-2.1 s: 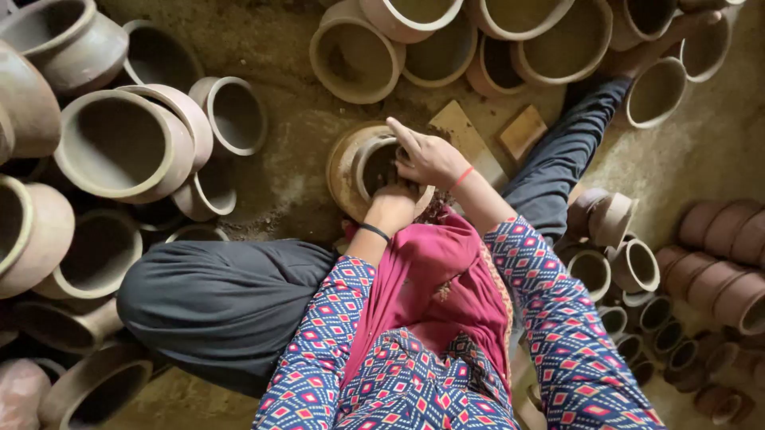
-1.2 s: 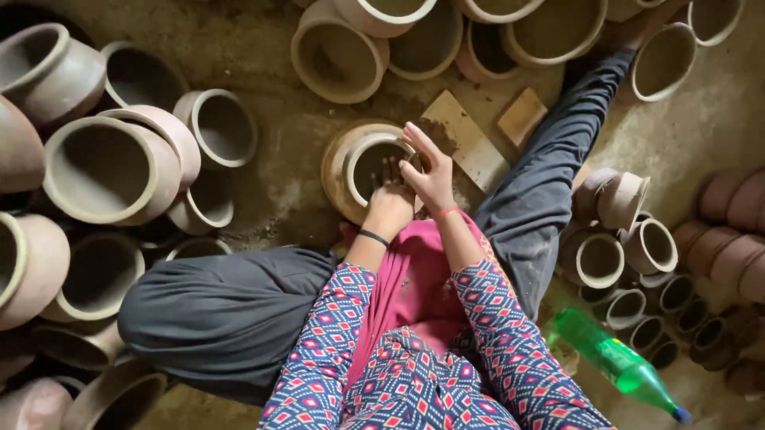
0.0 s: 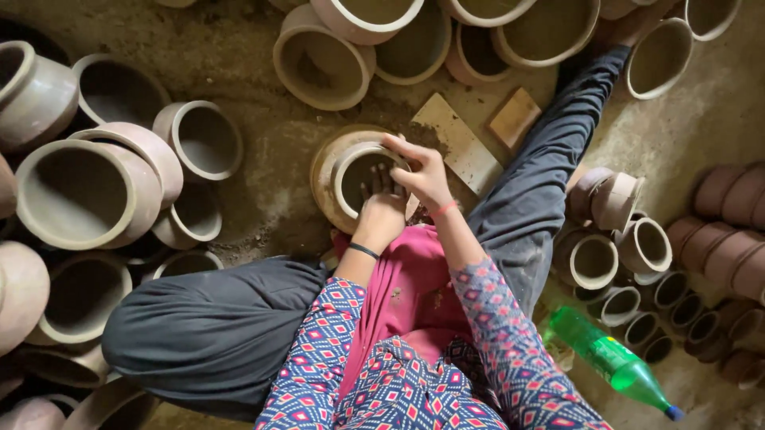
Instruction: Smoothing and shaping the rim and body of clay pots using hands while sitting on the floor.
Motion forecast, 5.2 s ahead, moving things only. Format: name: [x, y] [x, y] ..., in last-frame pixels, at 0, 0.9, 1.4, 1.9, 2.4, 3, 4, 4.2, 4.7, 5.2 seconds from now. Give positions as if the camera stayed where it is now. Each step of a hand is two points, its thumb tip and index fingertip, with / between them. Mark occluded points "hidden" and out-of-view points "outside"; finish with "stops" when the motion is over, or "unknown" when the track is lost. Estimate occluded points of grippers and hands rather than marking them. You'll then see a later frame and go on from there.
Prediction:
small clay pot: [365, 178] [374, 175] [390, 209] [374, 264] [244, 396] [124, 427] [206, 358] [196, 374] hidden hidden
metal ring scraper: [405, 162] [425, 195] [475, 218] [394, 313] hidden hidden hidden hidden hidden hidden
left hand: [400, 200]/[395, 168] [410, 200]/[401, 197] [349, 200]/[362, 192] [331, 247]/[356, 230] outside/[205, 422] outside [187, 394]/[191, 371] [173, 404]/[176, 388] [264, 303]/[216, 276] [433, 267]/[428, 236]
right hand: [397, 172]/[387, 138] [430, 206]/[420, 176] [493, 217]/[481, 189] [381, 316]/[386, 289] [399, 188]/[388, 189] [366, 225]/[364, 224] [358, 245]/[376, 230] [355, 249]/[372, 235] outside [580, 335]/[562, 331]

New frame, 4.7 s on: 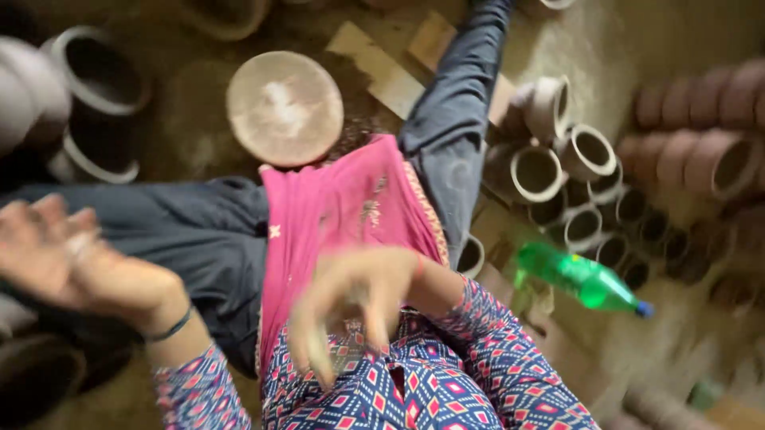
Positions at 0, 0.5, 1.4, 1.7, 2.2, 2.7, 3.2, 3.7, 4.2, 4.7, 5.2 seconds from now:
small clay pot with a crack: [469, 256] [469, 256] [468, 237] [517, 167] [311, 199] [316, 188] [328, 209] [339, 218] [326, 222] [356, 277] [366, 273]
metal ring scraper: hidden hidden hidden [505, 196] [431, 178] [356, 161] [371, 230] [403, 207] [369, 184] [430, 280] [407, 229]
left hand: [74, 233]/[3, 221] [328, 176]/[315, 149] [357, 184]/[348, 140] [325, 182]/[316, 144] [257, 180]/[287, 174] [256, 170]/[293, 160] [271, 211]/[302, 190] [330, 273]/[325, 256] [306, 261]/[310, 218] [348, 333]/[377, 290] [397, 314]/[402, 261]
right hand: [390, 350]/[304, 360] [506, 191]/[495, 199] [466, 238]/[476, 238] [478, 191]/[506, 186] [347, 142]/[340, 147] [356, 150]/[349, 147] [349, 253]/[355, 199] [411, 236]/[393, 186] [391, 166]/[353, 155] [433, 319]/[412, 251] [432, 252]/[391, 216]

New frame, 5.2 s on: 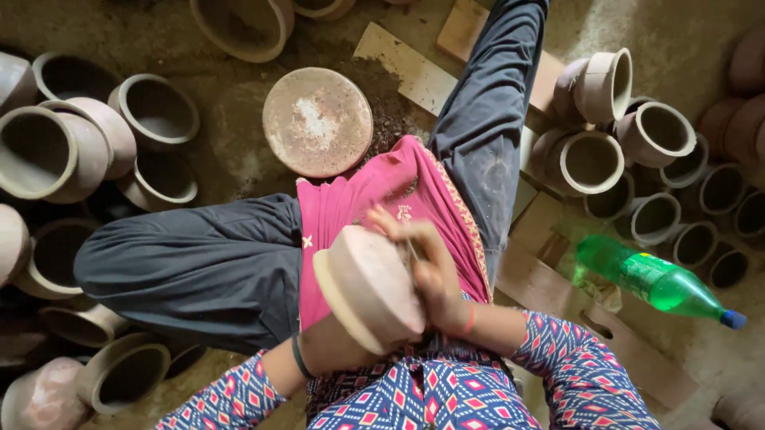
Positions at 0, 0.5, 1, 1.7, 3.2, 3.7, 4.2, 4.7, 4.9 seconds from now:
small clay pot with a crack: [368, 288] [349, 253] [369, 306] [373, 254] [350, 251] [344, 240] [339, 261] [346, 256] [346, 255]
metal ring scraper: [410, 254] [383, 203] [433, 325] hidden [406, 198] [385, 217] [354, 262] [347, 267] [349, 267]
left hand: [402, 329]/[414, 280] [348, 274]/[376, 262] [404, 379]/[419, 315] [385, 314]/[392, 291] [288, 266]/[344, 231] [324, 264]/[339, 223] [313, 220]/[333, 219] [330, 220]/[343, 220] [329, 217]/[342, 217]
right hand: [428, 282]/[399, 238] [386, 205]/[371, 192] [437, 349]/[413, 283] [380, 196]/[360, 201] [419, 186]/[397, 178] [379, 237]/[372, 202] [345, 299]/[349, 234] [334, 293]/[337, 245] [338, 287]/[338, 245]

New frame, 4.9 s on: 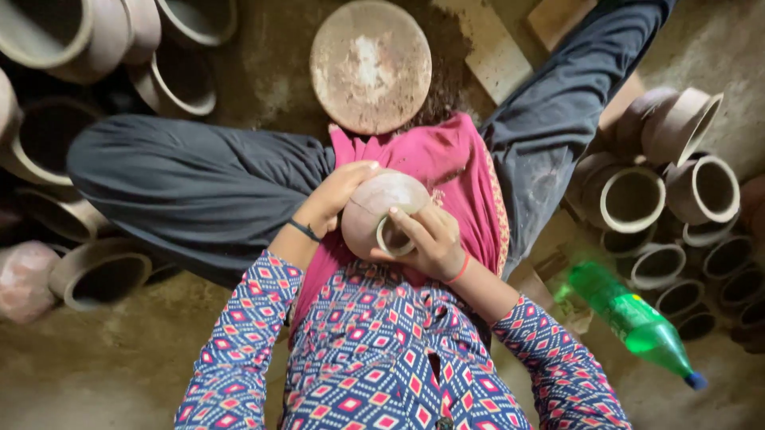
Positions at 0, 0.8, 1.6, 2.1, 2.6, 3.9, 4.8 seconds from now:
small clay pot with a crack: [386, 216] [399, 217] [404, 216] stops
metal ring scraper: [396, 234] [402, 238] [420, 252] [414, 250] [410, 238] stops
left hand: [372, 167]/[385, 171] [396, 162]/[405, 166] stops
right hand: [375, 250]/[392, 208] [391, 246]/[398, 218] [407, 261]/[416, 231] [403, 256]/[412, 227] [397, 247]/[407, 214] [391, 251]/[399, 214] [392, 253]/[399, 214]

